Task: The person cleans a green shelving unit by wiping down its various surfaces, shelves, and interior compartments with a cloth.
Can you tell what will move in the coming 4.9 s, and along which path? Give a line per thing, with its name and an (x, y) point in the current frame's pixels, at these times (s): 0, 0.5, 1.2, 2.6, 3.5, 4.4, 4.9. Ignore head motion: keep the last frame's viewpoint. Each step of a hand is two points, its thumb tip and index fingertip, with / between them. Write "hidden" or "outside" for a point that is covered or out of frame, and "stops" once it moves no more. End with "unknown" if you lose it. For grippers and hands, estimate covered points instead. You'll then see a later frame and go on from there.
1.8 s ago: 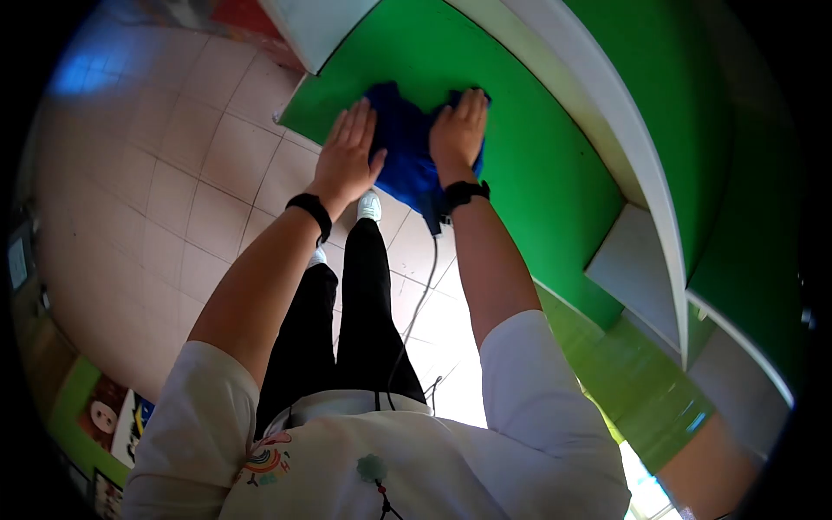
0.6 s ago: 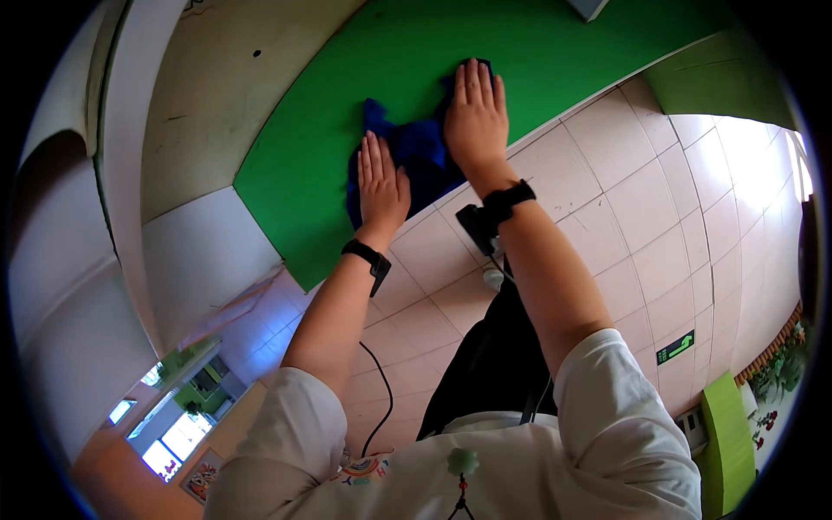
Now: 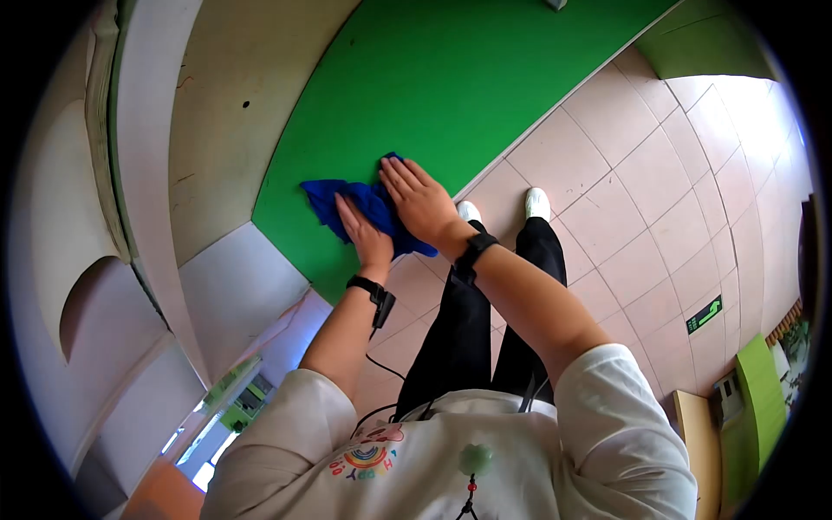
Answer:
blue cleaning cloth: (373, 208) (362, 206) (377, 199) (430, 145) (438, 99) (458, 106) (446, 93)
left hand: (367, 207)/(344, 192) (330, 198)/(307, 186) (354, 189)/(328, 173) (422, 202)/(413, 177) (430, 136)/(413, 111) (436, 152)/(426, 124) (433, 155)/(425, 127)
right hand: (397, 196)/(385, 164) (407, 202)/(398, 165) (418, 200)/(411, 186) (436, 94)/(440, 54) (436, 43)/(442, 11) (457, 38)/(466, 17) (431, 87)/(420, 65)

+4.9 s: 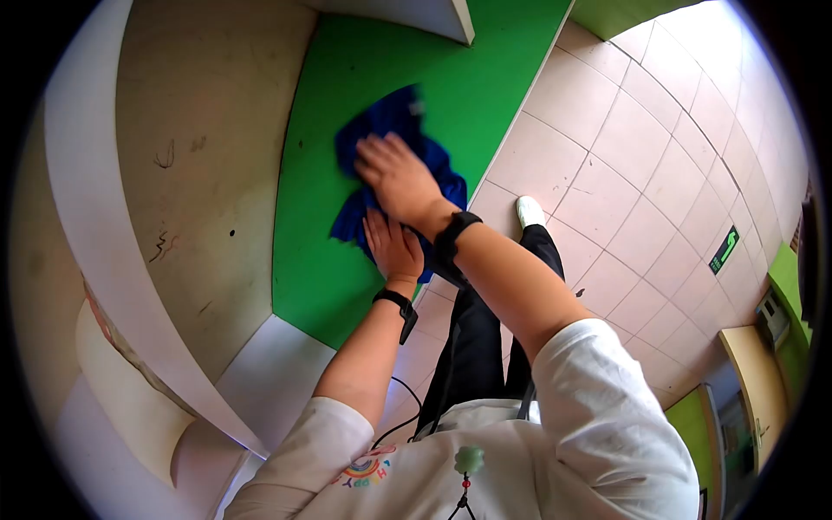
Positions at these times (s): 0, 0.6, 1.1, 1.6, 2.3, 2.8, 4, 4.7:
blue cleaning cloth: (397, 169) (429, 86) (463, 79) (473, 90) (477, 82) (461, 91) (469, 63) (464, 84)
left hand: (406, 228)/(390, 204) (375, 64)/(357, 57) (435, 80)/(423, 58) (459, 97)/(450, 77) (461, 110)/(445, 85) (459, 132)/(437, 109) (457, 114)/(435, 102) (466, 133)/(446, 101)
right hand: (380, 173)/(362, 155) (473, 97)/(482, 66) (493, 101)/(503, 69) (499, 104)/(504, 69) (510, 67)/(519, 31) (480, 92)/(485, 64) (462, 47)/(483, 4) (450, 60)/(479, 25)

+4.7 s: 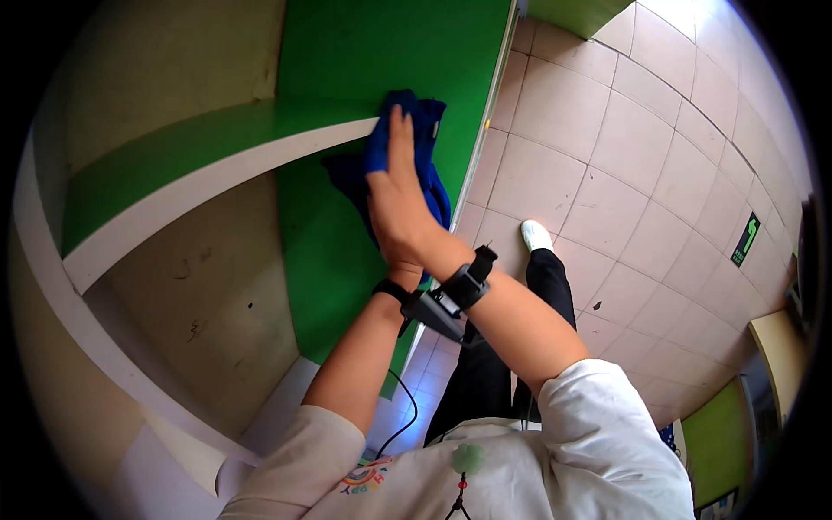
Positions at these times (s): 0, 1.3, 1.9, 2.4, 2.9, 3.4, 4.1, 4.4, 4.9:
blue cleaning cloth: (406, 169) (396, 251) (365, 347) (351, 306) (350, 304) (354, 310) (358, 316) (357, 313) (360, 300)
left hand: (424, 208)/(401, 178) (386, 279)/(362, 259) (366, 366)/(355, 370) (322, 298)/(300, 287) (316, 302)/(297, 298) (321, 308)/(301, 302) (336, 319)/(316, 309) (343, 323)/(322, 315) (334, 305)/(314, 296)
right hand: (373, 165)/(399, 110) (369, 216)/(353, 171) (351, 351)/(334, 338) (363, 317)/(359, 286) (366, 322)/(354, 294) (376, 329)/(361, 303) stops

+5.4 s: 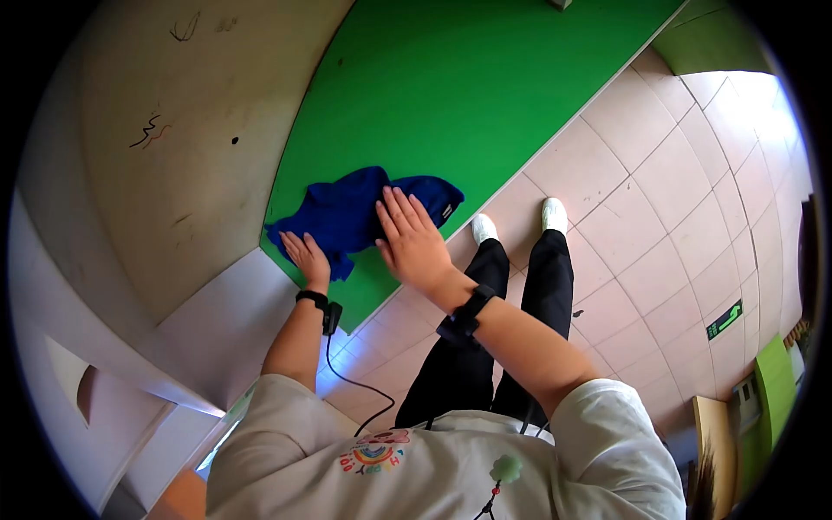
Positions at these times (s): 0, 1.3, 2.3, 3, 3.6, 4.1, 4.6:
blue cleaning cloth: (356, 214) (326, 228) (327, 228) (387, 163) (329, 249) (512, 114) (589, 64)
left hand: (305, 234)/(286, 229) (286, 237)/(268, 235) (284, 224)/(265, 219) (352, 165)/(336, 148) (306, 237)/(285, 232) (470, 98)/(455, 56) (566, 101)/(549, 72)
right hand: (381, 240)/(381, 201) (357, 269)/(354, 235) (369, 273)/(361, 239) (413, 143)/(444, 103) (339, 253)/(328, 229) (571, 85)/(595, 51) (618, 18)/outside

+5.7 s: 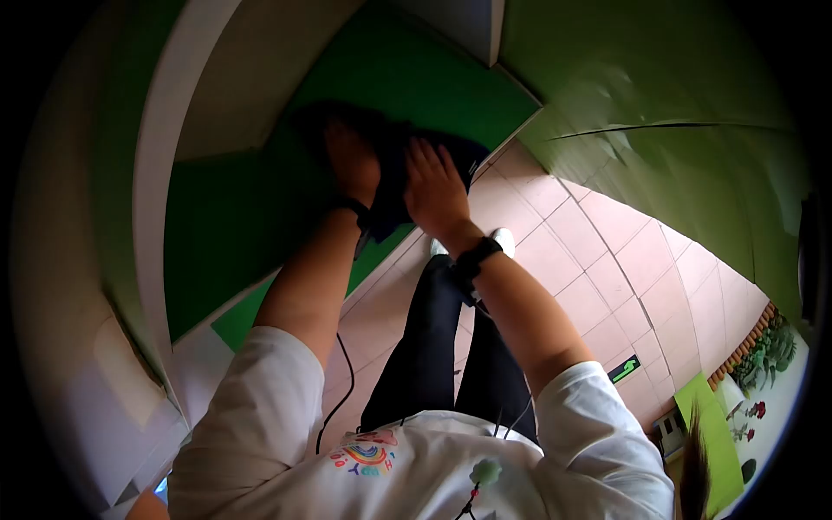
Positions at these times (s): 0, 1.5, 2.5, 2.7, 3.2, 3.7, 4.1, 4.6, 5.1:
blue cleaning cloth: (393, 169) (396, 164) (352, 241) (329, 249) (280, 191) (282, 229) (324, 239) (308, 283) hidden
left hand: (365, 143)/(343, 120) (367, 134)/(349, 108) (305, 254)/(295, 252) (308, 241)/(316, 234) (234, 270)/(246, 248) (279, 248)/(302, 244) (259, 258)/(282, 236) (277, 280)/(275, 268) unknown
right hand: (411, 185)/(408, 148) (411, 187)/(417, 157) (327, 195)/(325, 180) (269, 180)/(266, 184) (216, 207)/(208, 201) (193, 265)/(182, 247) (237, 256)/(230, 236) (307, 289)/(301, 285) unknown

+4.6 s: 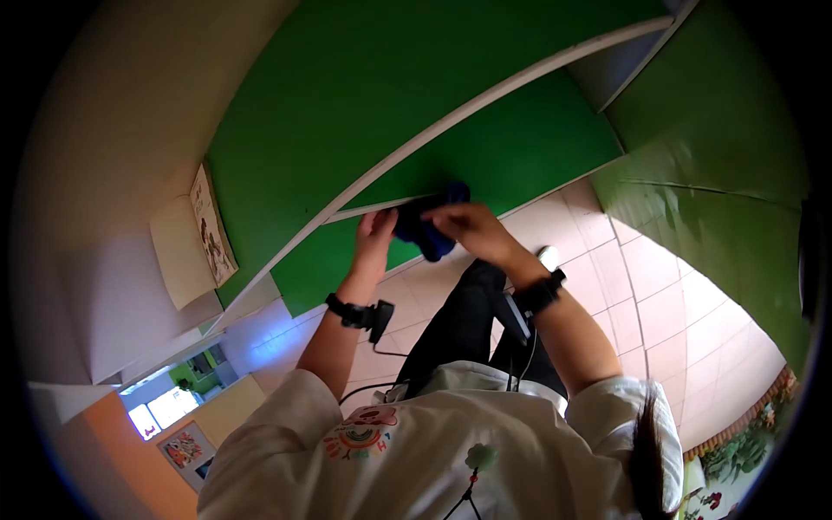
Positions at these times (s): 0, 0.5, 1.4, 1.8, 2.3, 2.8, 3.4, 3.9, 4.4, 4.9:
blue cleaning cloth: (426, 221) (228, 284) (296, 166) (210, 159) (353, 71) (179, 23) (146, 160) outside outside (173, 206)
left hand: (394, 211)/(392, 202) (139, 301)/(120, 257) (282, 229)/(259, 218) (178, 189)/(147, 165) (325, 76)/(311, 62) (179, 72)/(151, 76) (128, 164)/(109, 166) (390, 29)/outside (351, 49)/(339, 35) (148, 255)/(147, 252)

